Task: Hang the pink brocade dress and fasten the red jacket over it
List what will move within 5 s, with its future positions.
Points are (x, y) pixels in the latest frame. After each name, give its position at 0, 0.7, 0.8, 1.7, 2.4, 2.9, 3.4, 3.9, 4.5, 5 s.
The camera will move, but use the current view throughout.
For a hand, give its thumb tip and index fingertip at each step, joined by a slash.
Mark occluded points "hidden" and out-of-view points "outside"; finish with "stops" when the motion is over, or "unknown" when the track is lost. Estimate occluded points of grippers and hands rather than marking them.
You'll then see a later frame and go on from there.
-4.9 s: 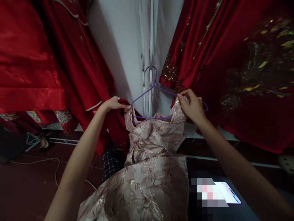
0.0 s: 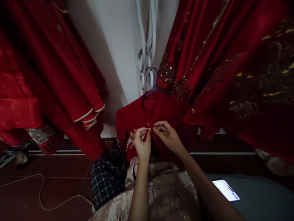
left hand: (150, 131)/(147, 130) (152, 133)/(151, 129) (152, 133)/(151, 130) (152, 131)/(154, 129) (147, 134)/(149, 131) (155, 142)/(157, 132) (134, 135)/(130, 131) (135, 135)/(132, 130) (135, 135)/(133, 131) (134, 136)/(134, 132)
right hand: (156, 130)/(155, 126) (156, 130)/(152, 125) (156, 130)/(152, 124) (154, 138)/(157, 123) (162, 144)/(160, 132) (162, 145)/(160, 138) (154, 143)/(149, 141) (144, 140)/(142, 136) (138, 133)/(135, 131) (138, 132)/(135, 130)

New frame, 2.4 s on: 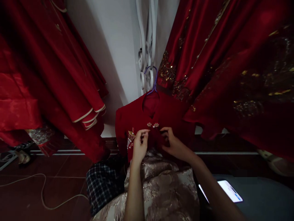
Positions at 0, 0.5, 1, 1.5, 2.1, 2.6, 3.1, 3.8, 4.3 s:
left hand: (148, 134)/(149, 131) (156, 142)/(157, 132) (134, 136)/(131, 131) (135, 135)/(132, 130) (135, 136)/(133, 132) (135, 137)/(134, 133) (135, 148)/(136, 142) (146, 149)/(146, 143) (146, 150)/(146, 143)
right hand: (162, 145)/(161, 132) (162, 146)/(161, 139) (154, 143)/(149, 142) (145, 140)/(143, 136) (138, 134)/(135, 132) (139, 133)/(135, 130) (153, 145)/(150, 144) (154, 145)/(160, 145) (149, 149)/(149, 147)

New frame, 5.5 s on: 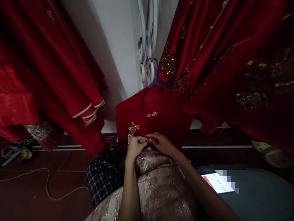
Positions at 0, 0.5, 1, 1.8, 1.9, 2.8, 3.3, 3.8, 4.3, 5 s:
red jacket with jeweled clasps: (153, 118) (153, 117) (153, 117) (153, 117) (153, 117) (153, 118) (153, 118) (155, 119) (154, 121) (155, 104)
left hand: (147, 143)/(148, 140) (143, 143)/(145, 140) (148, 144)/(146, 141) (150, 142)/(147, 142) (150, 143)/(147, 142) (136, 129)/(138, 127) (136, 129)/(133, 127) (155, 117)/(153, 115) (154, 116)/(155, 117) (124, 104)/(120, 95)
right hand: (151, 140)/(146, 137) (153, 140)/(149, 138) (155, 139)/(152, 137) (151, 143)/(151, 139) (152, 143)/(151, 139) (159, 151)/(155, 146) (159, 152)/(156, 148) (160, 154)/(157, 150) (159, 124)/(158, 122) (169, 103)/(179, 105)

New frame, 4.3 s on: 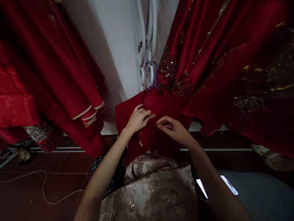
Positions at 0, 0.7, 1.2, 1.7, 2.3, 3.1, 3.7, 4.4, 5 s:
pink brocade dress: (153, 178) (153, 178) (155, 167) (156, 167) (154, 172) (154, 171) (156, 167) stops
red jacket with jeweled clasps: (153, 123) (155, 106) (137, 120) hidden hidden hidden hidden hidden hidden
left hand: (153, 118)/(154, 119) (123, 106)/(120, 97) (117, 119)/(118, 117) (126, 105)/(126, 108) (130, 125)/(128, 128) (165, 133)/(162, 132) (123, 113)/(125, 113) (110, 118)/(114, 120) (126, 106)/(128, 111)
right hand: (158, 126)/(157, 124) (169, 105)/(178, 107) (182, 99)/(182, 104) (183, 100)/(181, 101) (193, 119)/(192, 121) (206, 105)/(206, 105) (188, 98)/(186, 100) (189, 97)/(187, 99) (187, 98)/(185, 100)

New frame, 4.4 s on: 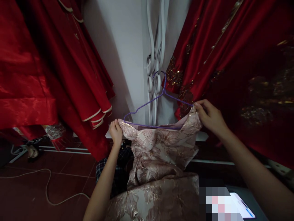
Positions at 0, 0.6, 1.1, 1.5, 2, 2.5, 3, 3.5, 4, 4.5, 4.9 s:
red jacket with jeweled clasps: hidden hidden hidden (129, 143) (116, 142) (118, 136) (130, 132) (129, 129) (138, 121) (156, 115) (164, 117)
left hand: (117, 122)/(120, 124) (133, 111)/(135, 116) (142, 145)/(141, 143) (131, 134)/(132, 132) (116, 126)/(117, 123) (121, 120)/(120, 122) (151, 98)/(149, 98) (147, 99)/(145, 101) (144, 102)/(143, 104) (141, 100)/(141, 100) (148, 105)/(144, 105)
right hand: (196, 106)/(194, 107) (194, 107)/(192, 109) (193, 107)/(191, 109) (193, 106)/(191, 109) (193, 106)/(192, 109) (191, 108)/(190, 109) (192, 110)/(194, 111) (150, 113)/(152, 117) (153, 118)/(153, 112) (202, 111)/(200, 107) (217, 121)/(224, 114)

